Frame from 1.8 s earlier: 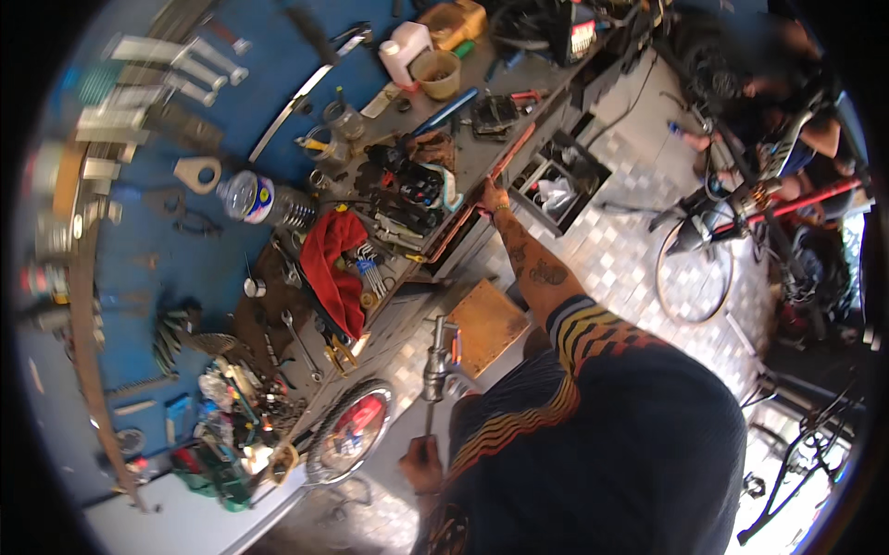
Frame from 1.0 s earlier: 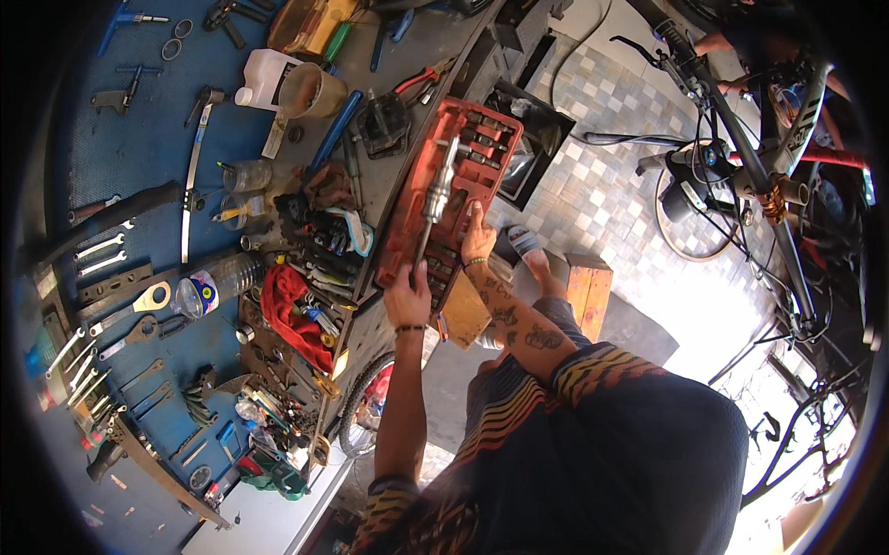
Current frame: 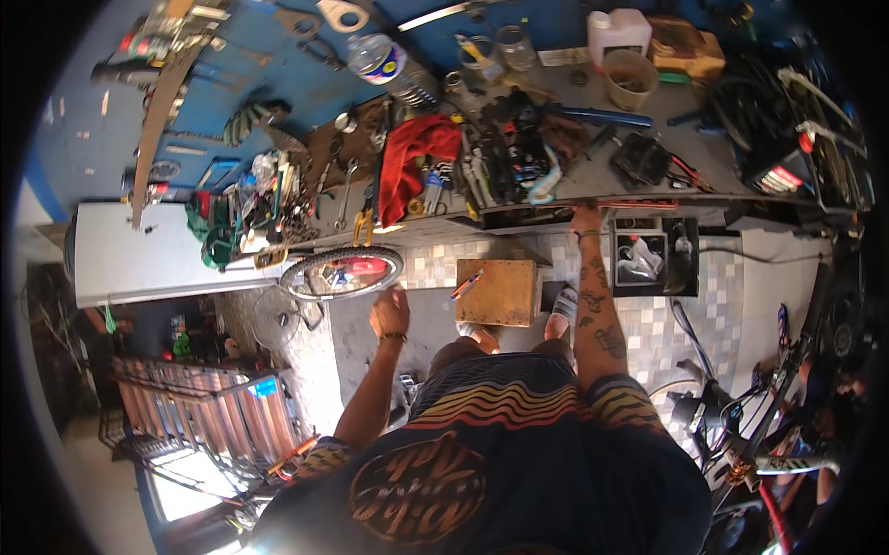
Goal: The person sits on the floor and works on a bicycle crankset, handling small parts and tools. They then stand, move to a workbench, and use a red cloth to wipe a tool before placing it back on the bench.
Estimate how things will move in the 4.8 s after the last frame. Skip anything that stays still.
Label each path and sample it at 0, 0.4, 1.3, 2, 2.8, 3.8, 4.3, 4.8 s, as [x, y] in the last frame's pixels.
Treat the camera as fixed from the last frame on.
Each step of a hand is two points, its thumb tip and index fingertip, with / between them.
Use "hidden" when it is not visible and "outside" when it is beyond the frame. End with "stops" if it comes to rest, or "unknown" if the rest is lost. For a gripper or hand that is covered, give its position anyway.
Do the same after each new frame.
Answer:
red plastic tool case: [618, 204] [610, 205] [591, 207] stops
long silver combination wrench: [344, 194] [337, 223] [333, 100] [372, 15] outside stops
large adjustable wrench: [372, 173] [372, 173] hidden hidden [391, 171] [362, 132] [256, 167] [224, 166]
left hand: [396, 304]/[391, 302] [343, 253]/[334, 251] [315, 113]/[331, 105] outside [394, 212]/[382, 209] [329, 131]/[335, 125] [219, 176]/[231, 170] [176, 154]/[184, 150]
right hand: [557, 208]/[564, 209] [594, 289]/[595, 294] [548, 390]/[552, 395] [608, 421]/[603, 427] [594, 359]/[594, 367] [561, 412]/[558, 415] [503, 387]/[505, 395] [482, 355]/[487, 364]

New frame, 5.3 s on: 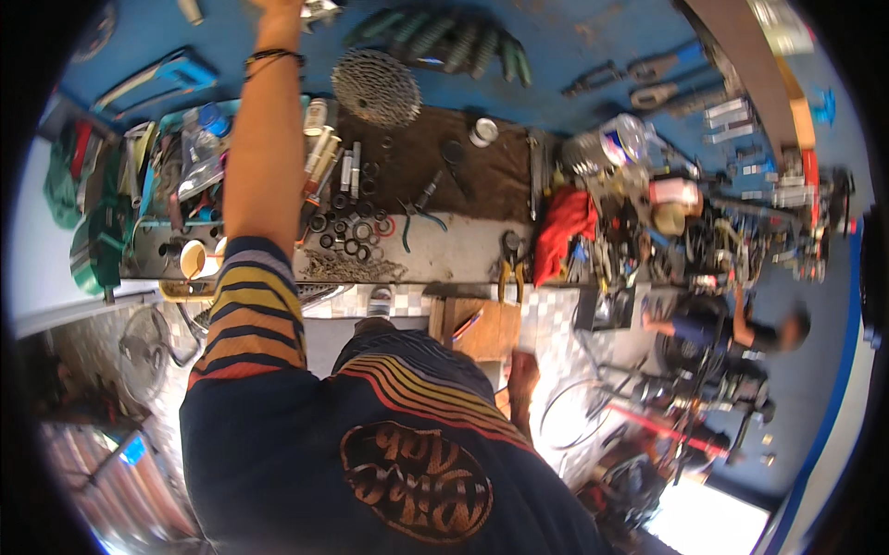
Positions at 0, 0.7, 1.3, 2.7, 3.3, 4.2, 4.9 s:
large adjustable wrench: [317, 11] outside outside outside hidden hidden hidden
yellow-handled pliers: [510, 271] [566, 200] [553, 53] [566, 65] stops
small teal-handled cutters: [418, 218] [418, 218] [418, 218] [534, 329] hidden hidden hidden
small dark metal hand tool: [431, 187] [431, 187] [431, 187] [528, 323] hidden hidden hidden
left hand: outside [315, 259]/[316, 253] [253, 312]/[254, 304] [554, 333]/[565, 310] [475, 409]/[468, 402] [341, 224]/[324, 196] [617, 297]/[611, 291]
right hand: [511, 349]/[513, 354] [584, 176]/[572, 188] [550, 43]/[590, 61] [565, 344]/[555, 340] [625, 278]/[626, 272] [563, 387]/[571, 379] [638, 330]/[630, 323]

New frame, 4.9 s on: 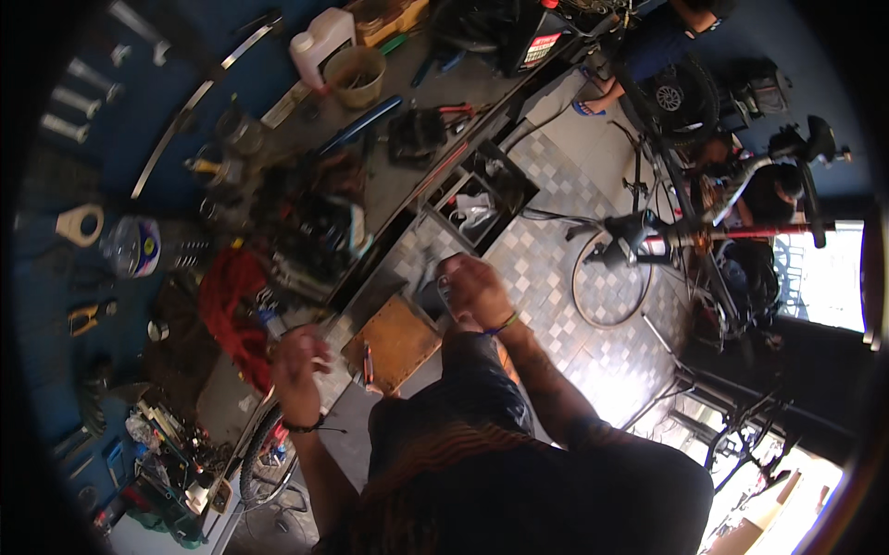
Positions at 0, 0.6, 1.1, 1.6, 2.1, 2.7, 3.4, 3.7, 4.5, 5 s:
red cloth: [236, 308] [236, 308] [232, 301] [240, 412] [443, 329] [452, 362] [371, 152] stops
black drawer of bolts: hidden hidden hidden hidden hidden hidden hidden [451, 168] [476, 188] [483, 192]
left hand: [305, 344]/[309, 330] [238, 346]/[217, 348] [226, 334]/[212, 334] [229, 464]/[208, 435] [454, 360]/[430, 336] [370, 410]/[372, 394] [242, 388]/[240, 394] [310, 419]/[311, 413] [455, 221]/[449, 222] [400, 311]/[393, 308]
right hand: [458, 266]/[445, 263] [534, 76]/[528, 79] [526, 78]/[533, 85] [478, 204]/[461, 189] [419, 309]/[393, 289] [452, 366]/[429, 359] [434, 123]/[451, 109] [468, 153]/[463, 157] [520, 194]/[498, 209] [525, 201]/[507, 215]

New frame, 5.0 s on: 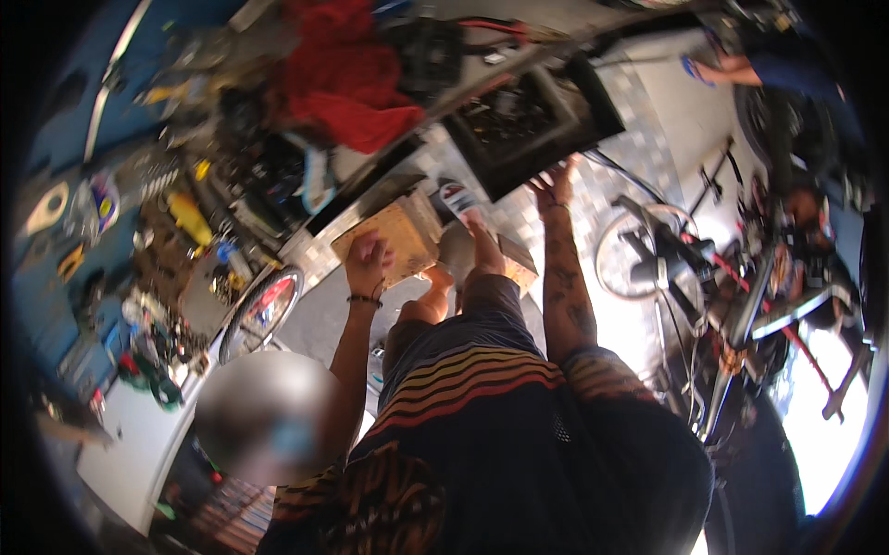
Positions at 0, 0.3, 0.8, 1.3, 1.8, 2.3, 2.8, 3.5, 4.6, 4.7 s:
black bicycle frame: outside outside outside outside [374, 552] [393, 527] [403, 511] outside hidden hidden
left hand: [382, 241]/[378, 233] [346, 330]/[341, 325] [391, 374]/[392, 370] [405, 449]/[409, 462] [410, 450]/[417, 452] [473, 458]/[475, 458] [496, 472]/[496, 480] outside [238, 386]/[248, 386] [226, 375]/[237, 374]
right hand: [576, 156]/[551, 157] [572, 119]/[542, 99] [520, 103]/[519, 109] [452, 189]/[464, 184] [397, 210]/[408, 206] [378, 257]/[383, 244] [392, 257]/[398, 243] [323, 178]/[328, 171] [426, 263]/[435, 263] [424, 294]/[431, 295]

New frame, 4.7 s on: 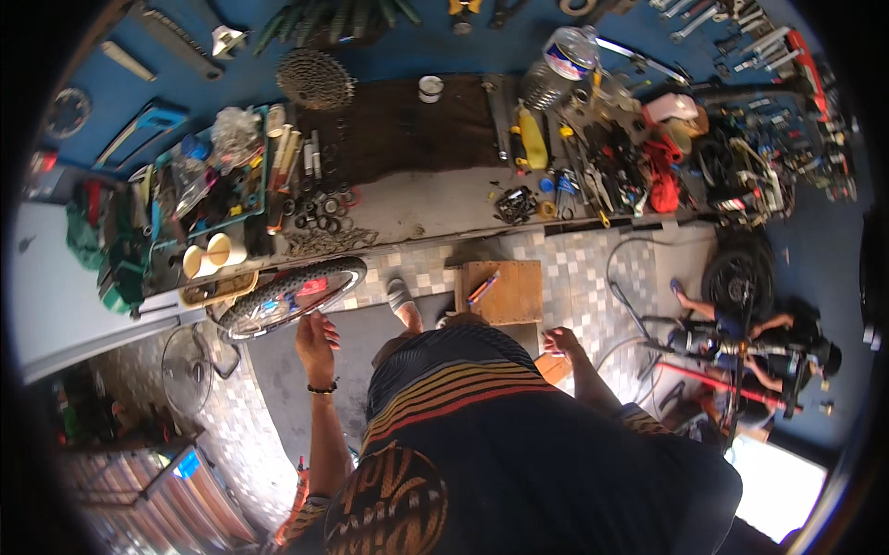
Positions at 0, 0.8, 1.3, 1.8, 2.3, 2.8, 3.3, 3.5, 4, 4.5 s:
black drawer of papers: hidden hidden hidden hidden hidden hidden hidden hidden [578, 230] [551, 229]
left hand: [319, 312]/[330, 322] [333, 281]/[338, 290] [359, 284]/[362, 289] [364, 336]/[366, 339] [402, 356]/[399, 357] [402, 358]/[407, 364] [389, 353]/[391, 354] [381, 363]/[382, 363] [375, 432]/[376, 433] [400, 413]/[393, 415]
right hand: [552, 331]/[551, 336] [526, 389]/[526, 391] [527, 360]/[528, 361] [556, 293]/[554, 303] [540, 264]/[540, 271] [544, 263]/[545, 271] [492, 236]/[493, 237] [486, 233]/[489, 235] [567, 232]/[569, 225] [551, 230]/[548, 226]

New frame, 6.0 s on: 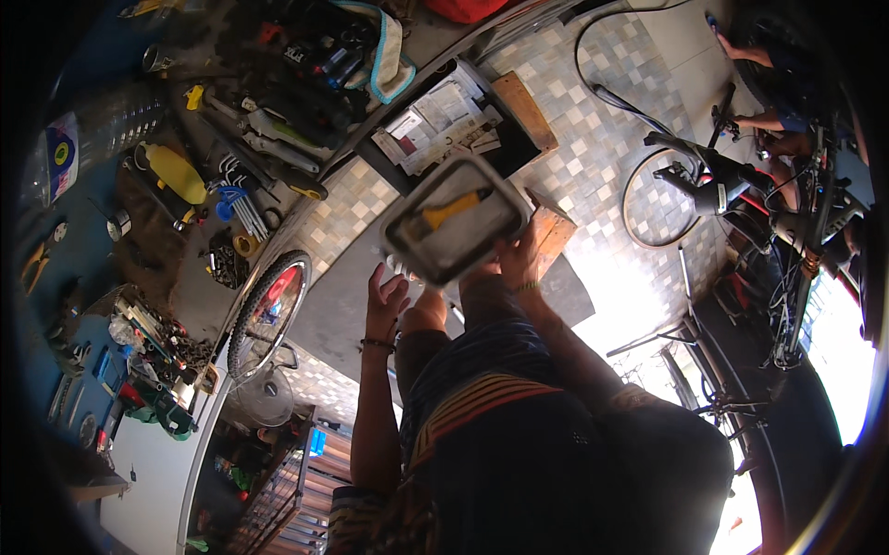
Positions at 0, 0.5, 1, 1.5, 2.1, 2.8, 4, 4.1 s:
metal tray with yellow brush: [456, 218] [349, 353] [214, 393] [183, 326] [190, 289] [193, 286] [232, 243] [231, 243]
small clear packet: hidden [457, 155] [463, 155] [475, 210] [484, 188] [383, 226] [249, 205] [247, 202]
left hand: [399, 286]/[384, 270] [337, 388]/[332, 379] [202, 419]/[195, 415] [183, 364]/[172, 348] [175, 319]/[172, 326] [180, 311]/[180, 311] [204, 276]/[189, 278] [204, 274]/[189, 277]
right hand: [494, 237]/[520, 214] [464, 170]/[473, 164] [456, 157]/[469, 164] [484, 195]/[488, 205] [499, 184]/[495, 184] [395, 220]/[387, 203] [236, 205]/[215, 174] [233, 198]/[214, 166]

